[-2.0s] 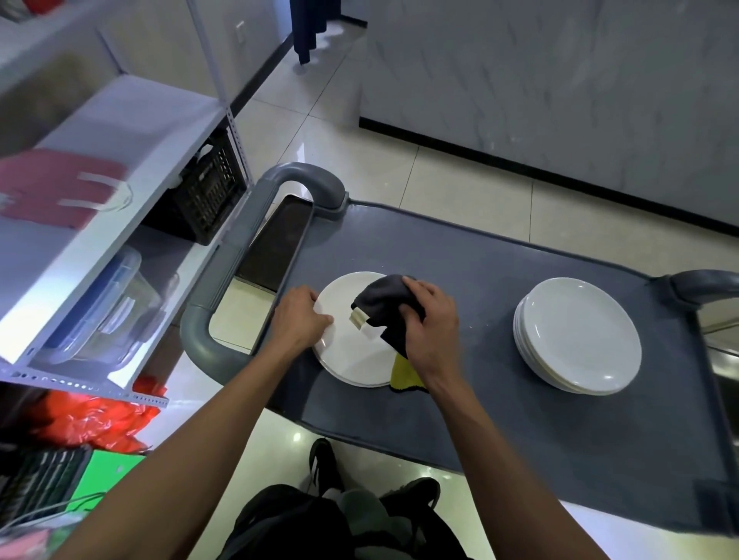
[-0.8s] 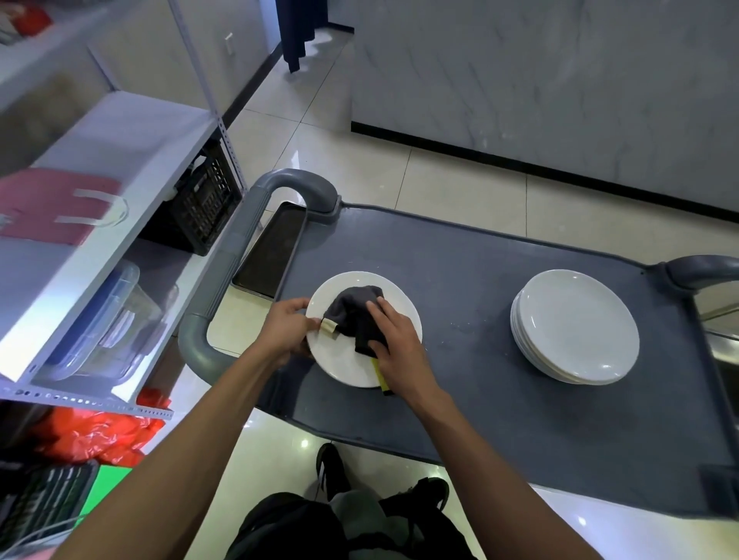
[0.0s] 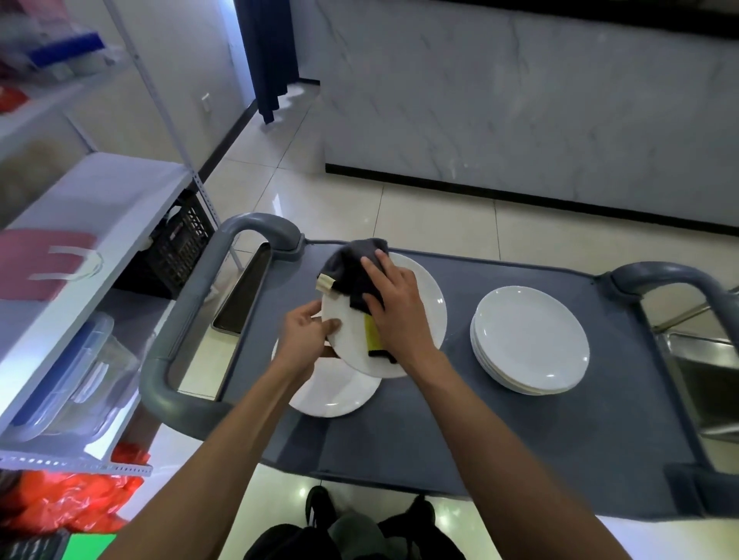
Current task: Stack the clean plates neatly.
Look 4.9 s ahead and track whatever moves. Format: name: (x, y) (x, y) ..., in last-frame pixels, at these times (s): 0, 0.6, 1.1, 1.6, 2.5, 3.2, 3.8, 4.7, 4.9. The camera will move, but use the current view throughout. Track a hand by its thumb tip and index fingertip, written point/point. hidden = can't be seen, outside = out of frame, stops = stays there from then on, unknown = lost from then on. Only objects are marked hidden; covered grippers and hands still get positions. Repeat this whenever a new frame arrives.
black and yellow cloth: (358, 283) (447, 276) (415, 295) (448, 262) (474, 300) (511, 262) (491, 322) (511, 287) (510, 292)
white round plate: (383, 314) (414, 279) (433, 273) (461, 302) (495, 280) (488, 297) (465, 270) (463, 301) (464, 304)
left hand: (338, 321)/(344, 302) (374, 296)/(374, 270) (393, 298)/(402, 275) (416, 315)/(417, 291) (452, 312)/(460, 288) (451, 323)/(444, 293) (429, 301)/(417, 269) (414, 302)/(434, 278) (415, 300)/(435, 274)
right hand: (371, 297)/(367, 258) (453, 286)/(463, 247) (423, 309)/(429, 268) (462, 271)/(464, 231) (488, 310)/(486, 269) (524, 273)/(528, 233) (495, 324)/(514, 281) (514, 300)/(532, 241) (519, 299)/(527, 245)

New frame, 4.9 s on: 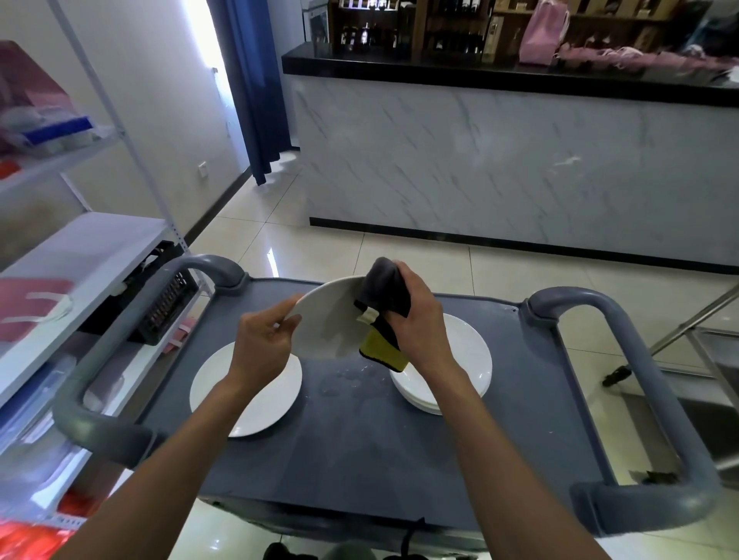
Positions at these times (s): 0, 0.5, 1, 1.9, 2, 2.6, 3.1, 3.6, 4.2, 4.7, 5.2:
black and yellow cloth: (383, 307) (380, 322) (378, 332) (377, 354) (377, 350) (353, 328) (359, 316) (374, 290) (367, 315) (343, 281) (376, 278)
white round plate: (339, 318) (335, 324) (338, 328) (334, 315) (331, 309) (340, 294) (357, 305) (365, 313) (361, 307) (351, 303) (342, 285)
left hand: (296, 315)/(309, 291) (291, 314)/(309, 293) (278, 315)/(290, 310) (298, 319)/(300, 313) (298, 313)/(298, 304) (312, 302)/(310, 286) (327, 309)/(332, 292) (332, 315)/(335, 293) (328, 312)/(333, 290) (324, 305)/(328, 286) (308, 297)/(308, 272)
right hand: (393, 313)/(393, 265) (391, 318)/(388, 283) (389, 331)/(392, 301) (402, 352)/(377, 317) (390, 347)/(380, 314) (366, 327)/(361, 301) (367, 306)/(361, 283) (385, 264)/(380, 245) (376, 303)/(372, 279) (355, 259)/(348, 238) (386, 249)/(383, 232)

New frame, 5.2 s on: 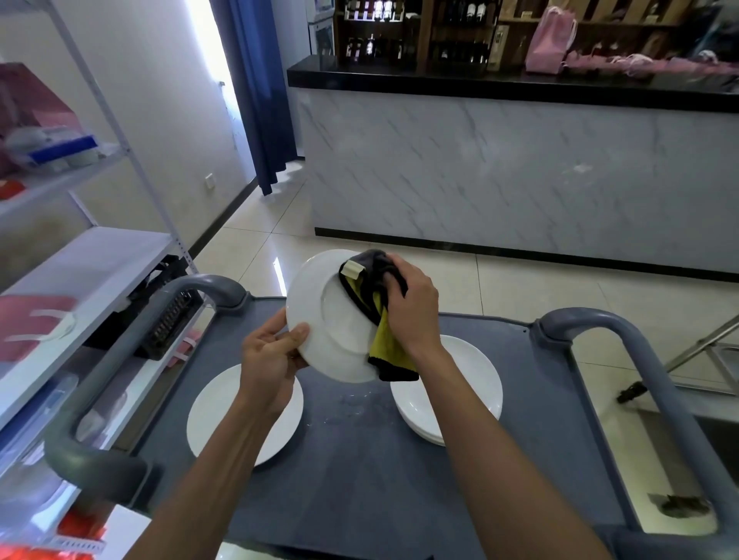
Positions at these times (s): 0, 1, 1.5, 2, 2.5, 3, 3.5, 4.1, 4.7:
black and yellow cloth: (379, 305) (361, 336) (419, 340) (460, 341) (515, 377) (553, 400) (523, 406) (504, 415) (474, 405)
white round plate: (343, 315) (325, 298) (367, 321) (406, 332) (444, 343) (459, 361) (444, 377) stops
left hand: (307, 328)/(308, 302) (290, 319)/(290, 296) (332, 332)/(334, 310) (378, 333)/(384, 312) (423, 340)/(435, 325) (430, 388)/(460, 380) (413, 428)/(437, 417) (405, 431)/(436, 416) (414, 418)/(416, 397)
right hand: (390, 276)/(386, 257) (380, 316)/(379, 292) (434, 311)/(432, 290) (485, 316)/(490, 294) (546, 354)/(556, 329) (585, 380)/(599, 356) (548, 387)/(560, 364) (528, 394)/(536, 372) (495, 383)/(499, 360)

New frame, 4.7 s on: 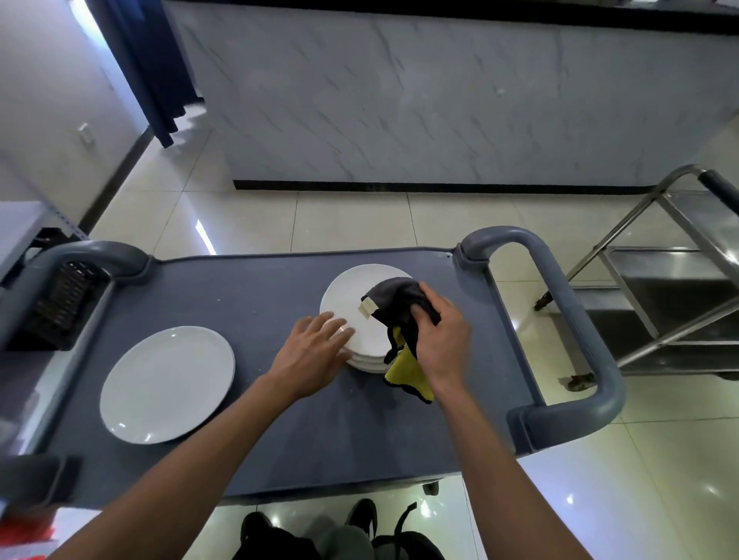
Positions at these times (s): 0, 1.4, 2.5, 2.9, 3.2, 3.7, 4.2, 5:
black and yellow cloth: (400, 329) (178, 365) (156, 388) (152, 386) (130, 379) (151, 292) (239, 232) (239, 219)
white round plate: (167, 384) (169, 382) (160, 386) (151, 384) (151, 373) (177, 316) (213, 260) (247, 184)
left hand: (346, 353)/(347, 333) (134, 391)/(111, 384) (109, 404)/(102, 399) (99, 397)/(108, 376) (105, 388)/(118, 370) (134, 338)/(143, 319) (175, 282)/(176, 258) (215, 225)/(219, 202)
right hand: (417, 306)/(419, 283) (185, 340)/(181, 317) (179, 412)/(162, 366) (169, 408)/(157, 363) (150, 397)/(134, 356) (176, 301)/(159, 266) (265, 245)/(252, 200) (266, 235)/(254, 191)

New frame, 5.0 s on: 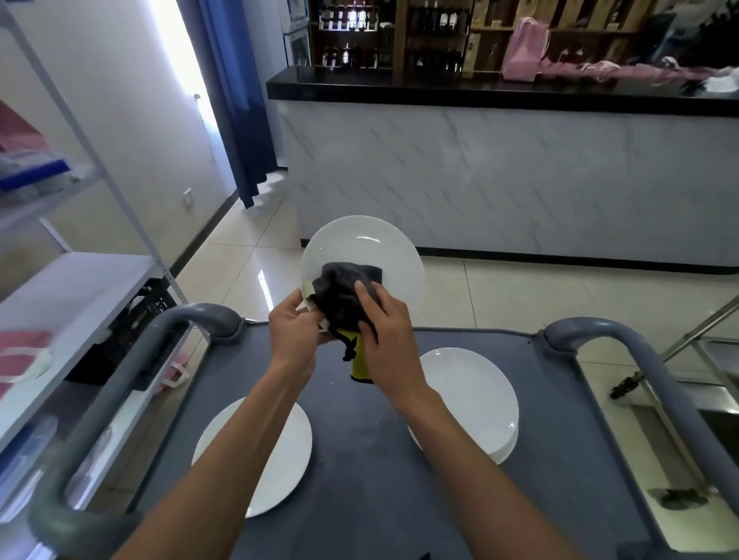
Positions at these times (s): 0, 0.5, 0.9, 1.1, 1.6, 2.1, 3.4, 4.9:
black and yellow cloth: (346, 306) (402, 290) (376, 280) (365, 297) (405, 323) (381, 311) (431, 324) (420, 376)
white round plate: (363, 278) (382, 301) (415, 320) (406, 310) (385, 304) (404, 331) (377, 333) (364, 358)
left hand: (325, 311)/(332, 290) (343, 324)/(344, 300) (370, 333)/(373, 310) (360, 329)/(363, 312) (347, 333)/(342, 304) (357, 345)/(359, 321) (330, 342)/(330, 316) (327, 366)/(348, 368)
right hand: (368, 322)/(364, 282) (425, 297)/(418, 262) (402, 288)/(394, 250) (394, 306)/(386, 267) (429, 333)/(426, 295) (407, 316)/(398, 278) (445, 328)/(451, 280) (426, 382)/(432, 343)

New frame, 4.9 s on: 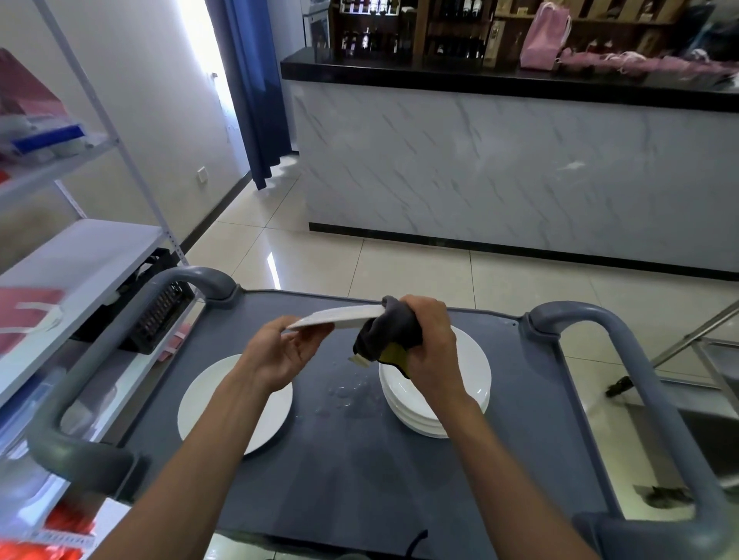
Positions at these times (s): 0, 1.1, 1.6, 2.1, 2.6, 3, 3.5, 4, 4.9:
black and yellow cloth: (388, 335) (351, 325) (354, 297) (393, 303) (397, 309) (395, 299) (353, 290) (357, 319) (372, 293)
white round plate: (337, 316) (351, 310) (364, 329) (343, 316) (332, 298) (335, 306) (344, 315) (345, 305) (348, 301)
left hand: (304, 322)/(323, 326) (319, 315)/(320, 295) (332, 321)/(339, 298) (305, 317)/(312, 290) (289, 308)/(293, 286) (290, 309)/(296, 287) (308, 315)/(315, 291) (308, 308)/(314, 287) (311, 308)/(312, 281)
right hand: (395, 342)/(400, 303) (376, 338)/(370, 295) (379, 293)/(366, 261) (408, 275)/(395, 256) (414, 289)/(400, 273) (403, 277)/(395, 256) (354, 293)/(342, 263) (351, 335)/(335, 303) (388, 279)/(387, 251)

